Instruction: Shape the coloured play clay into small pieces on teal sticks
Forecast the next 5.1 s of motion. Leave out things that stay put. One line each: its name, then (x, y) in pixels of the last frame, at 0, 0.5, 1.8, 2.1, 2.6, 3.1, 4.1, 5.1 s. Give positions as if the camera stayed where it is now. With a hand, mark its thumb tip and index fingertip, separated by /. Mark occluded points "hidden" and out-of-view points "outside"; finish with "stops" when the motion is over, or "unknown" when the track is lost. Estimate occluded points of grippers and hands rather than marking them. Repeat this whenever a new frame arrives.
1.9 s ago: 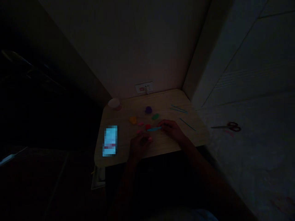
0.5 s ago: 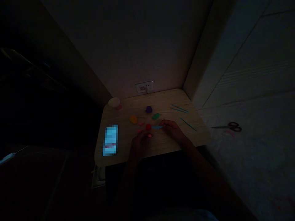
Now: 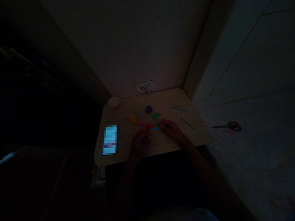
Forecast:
teal plastic clay knife: (158, 128) (157, 129) (158, 129) (158, 129) (157, 135) (155, 134) stops
right hand: (159, 126)/(160, 129) (159, 127)/(160, 130) (159, 127)/(160, 129) (159, 127)/(160, 129) (154, 130)/(159, 133) stops

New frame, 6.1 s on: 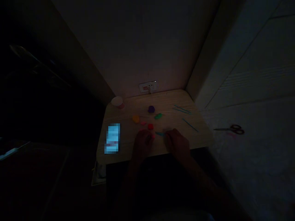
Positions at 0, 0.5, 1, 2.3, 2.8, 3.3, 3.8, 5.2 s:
teal plastic clay knife: (162, 134) (157, 137) (156, 137) (156, 138) (161, 136) (157, 139) stops
right hand: (167, 134)/(164, 136) (161, 142)/(161, 145) (158, 143)/(158, 146) (158, 142)/(158, 144) (163, 140)/(164, 141) (159, 143)/(160, 144) (158, 143)/(159, 143) (157, 142)/(158, 144)

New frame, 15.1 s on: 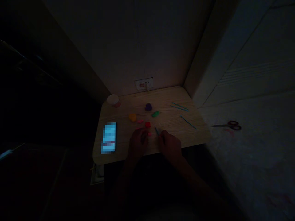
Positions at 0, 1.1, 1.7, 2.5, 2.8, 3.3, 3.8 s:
teal plastic clay knife: (158, 133) (152, 135) (154, 133) (155, 133) (158, 132) (154, 135) (158, 133)
right hand: (160, 137)/(160, 138) (154, 139)/(153, 142) (157, 137)/(156, 138) (158, 136)/(158, 138) (161, 135)/(161, 137) (156, 139)/(156, 141) (162, 132)/(161, 134)

